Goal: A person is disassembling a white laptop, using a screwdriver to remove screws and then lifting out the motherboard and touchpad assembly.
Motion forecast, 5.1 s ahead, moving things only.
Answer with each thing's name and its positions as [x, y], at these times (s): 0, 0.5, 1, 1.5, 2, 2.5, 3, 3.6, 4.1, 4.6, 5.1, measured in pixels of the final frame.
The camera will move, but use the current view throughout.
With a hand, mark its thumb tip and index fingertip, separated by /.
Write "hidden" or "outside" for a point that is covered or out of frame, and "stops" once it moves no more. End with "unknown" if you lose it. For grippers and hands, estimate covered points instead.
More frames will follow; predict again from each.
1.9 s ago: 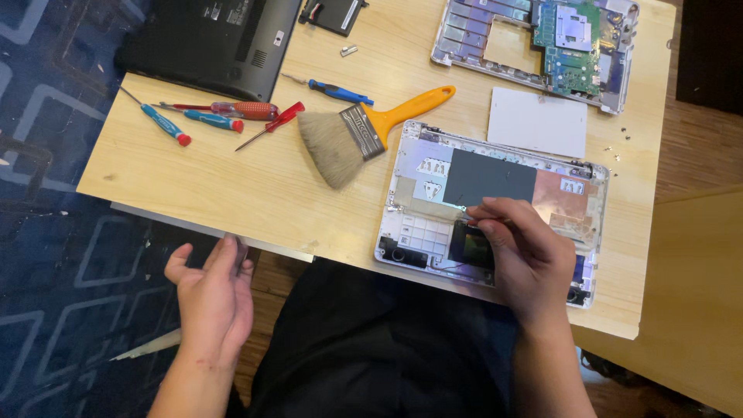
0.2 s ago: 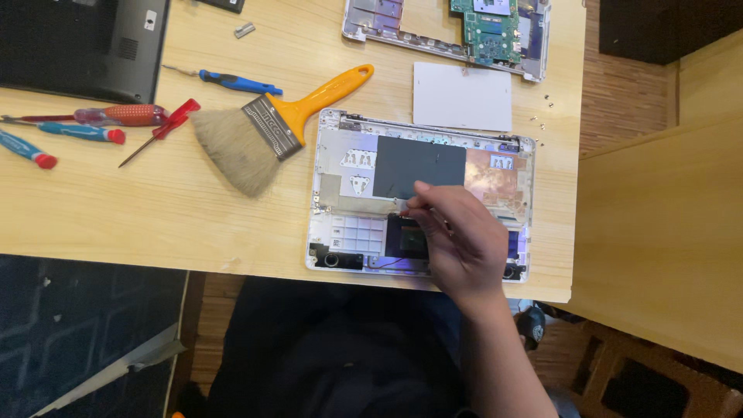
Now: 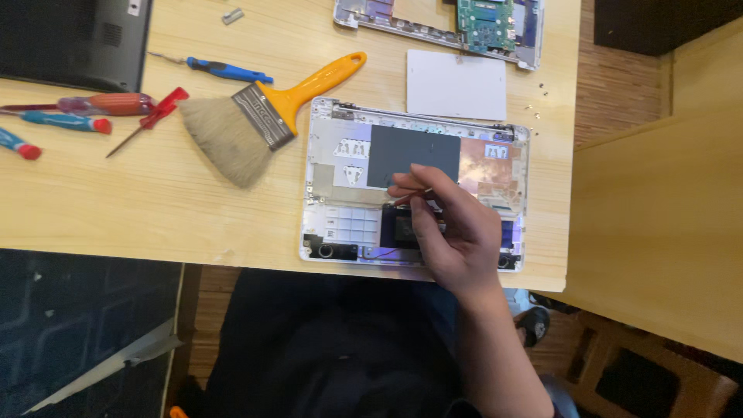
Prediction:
thin red precision screwdriver: [411, 197] [413, 200] [415, 202] [426, 205] [459, 193] hidden hidden hidden hidden [532, 180] [508, 207]
tiny black screw: hidden hidden hidden hidden hidden [458, 180] [458, 168] [567, 95] [551, 92] stops
left hand: [190, 362]/[193, 313] outside/[377, 2] [384, 202]/[392, 202] [385, 210]/[394, 215] [417, 177]/[414, 170] [452, 180]/[442, 159] [457, 172]/[451, 161] [440, 121]/[447, 100] [426, 104]/[434, 81] [433, 121]/[443, 106] [434, 179]/[427, 166]
right hand: [411, 203]/[414, 170] [406, 193]/[407, 170] [424, 207]/[431, 187] [444, 203]/[458, 184] [470, 205]/[465, 182] [459, 194]/[469, 175] [465, 176]/[471, 169] [573, 99]/[569, 100] [566, 94]/[558, 100] [542, 179]/[575, 139] [515, 210]/[541, 207]

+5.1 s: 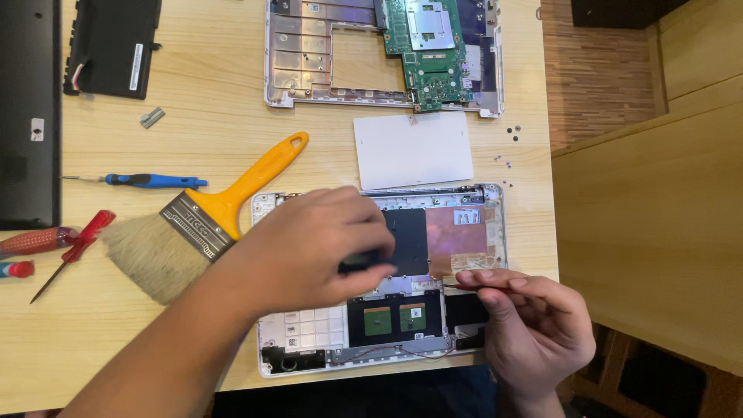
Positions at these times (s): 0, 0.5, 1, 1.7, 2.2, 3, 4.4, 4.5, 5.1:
thin red precision screwdriver: [478, 288] [490, 296] [448, 316] [447, 310] [451, 311] [443, 322] [456, 310] [456, 313] [462, 312]
black touchpad assembly: [395, 318] [395, 318] [395, 318] [395, 318] [395, 318] [395, 318] [396, 315] [395, 303] [393, 243]
left hand: [390, 271]/[381, 255] [393, 258]/[391, 257] [334, 269]/[343, 254] [155, 294]/[165, 271] [198, 282]/[209, 262] [316, 335]/[327, 301] [361, 304]/[347, 306] [359, 291]/[342, 293] [368, 220]/[351, 196]
right hand: [487, 291]/[514, 288] [473, 297]/[500, 276] [477, 338]/[457, 313] [460, 317]/[452, 312] [463, 317]/[453, 312] [456, 336]/[452, 325] [473, 315]/[461, 312] [476, 317]/[466, 316] [482, 316]/[470, 316]

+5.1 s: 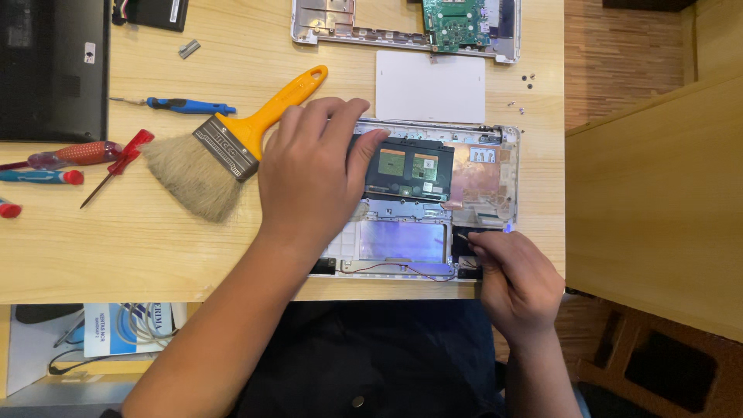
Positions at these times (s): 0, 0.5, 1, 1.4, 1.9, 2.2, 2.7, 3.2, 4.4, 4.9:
thin red precision screwdriver: [468, 239] [506, 249] [500, 247] [499, 250] [495, 249] [495, 248] [492, 246] [491, 244] hidden [508, 271]
left hand: [384, 136]/[369, 114] [381, 184]/[376, 160] [381, 187]/[377, 168] [377, 183]/[385, 170] [386, 188]/[389, 173] [389, 193]/[387, 156] [387, 190]/[379, 149] stops
right hand: [487, 243]/[475, 242] [516, 257]/[511, 251] [508, 255]/[505, 249] [505, 259]/[506, 251] [500, 256]/[502, 249] [499, 255]/[501, 249] [497, 253]/[500, 248] [496, 253]/[498, 247] [721, 326]/[720, 307] [513, 270]/[522, 265]

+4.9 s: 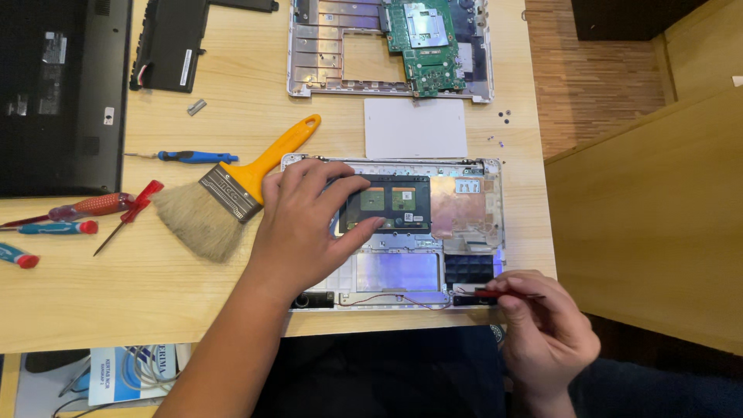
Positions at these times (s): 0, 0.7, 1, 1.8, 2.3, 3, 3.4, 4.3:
thin red precision screwdriver: [499, 294] [489, 301] [483, 304] [482, 309] [488, 315] [487, 306] [488, 305] [559, 261]
left hand: [381, 222]/[367, 188] [380, 221]/[367, 188] [379, 220]/[367, 187] [378, 220]/[366, 188] [378, 220]/[365, 190] [369, 209]/[366, 188] [372, 211]/[367, 188] [377, 234]/[372, 187]
right hand: [503, 292]/[512, 287] [497, 298]/[487, 290] [477, 315]/[492, 294] [457, 324]/[479, 310] [460, 315]/[476, 310] [480, 305]/[471, 298] [474, 297]/[471, 302] [547, 249]/[552, 252]

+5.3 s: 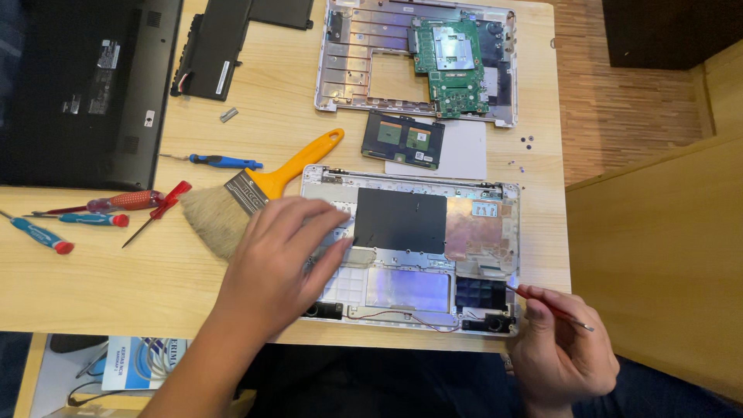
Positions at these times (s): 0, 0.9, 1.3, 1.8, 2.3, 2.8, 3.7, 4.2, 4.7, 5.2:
thin red precision screwdriver: [551, 308] [543, 289] [545, 310] [558, 325] [548, 331] [544, 337] [544, 330] stops
left hand: [348, 241]/[345, 215] [323, 325]/[294, 291] [320, 325]/[297, 296] [320, 322]/[301, 292] stops
right hand: [542, 289]/[539, 294] [546, 285]/[575, 281] [544, 305]/[562, 303] [568, 326]/[570, 318] [543, 322]/[541, 335] [540, 325]/[533, 336] [544, 327]/[548, 310] [558, 333]/[577, 318] [553, 336]/[566, 323] [545, 328]/[566, 328]

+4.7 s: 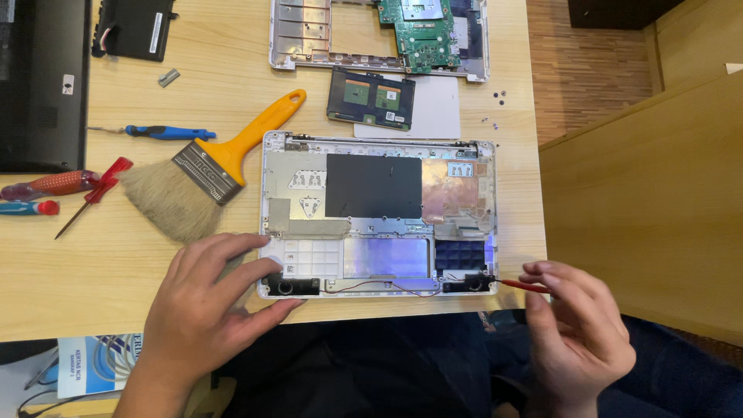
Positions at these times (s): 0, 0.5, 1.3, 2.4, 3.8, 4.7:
thin red precision screwdriver: [528, 287] [526, 284] hidden hidden [470, 289] [467, 289]
tiny black screw: hidden hidden hidden [527, 133] [510, 100] [510, 100]
right hand: [534, 290]/[546, 276] [525, 283]/[547, 281] [520, 281]/[513, 268] [531, 141]/[535, 137] [473, 294]/[476, 296] [479, 297]/[480, 295]

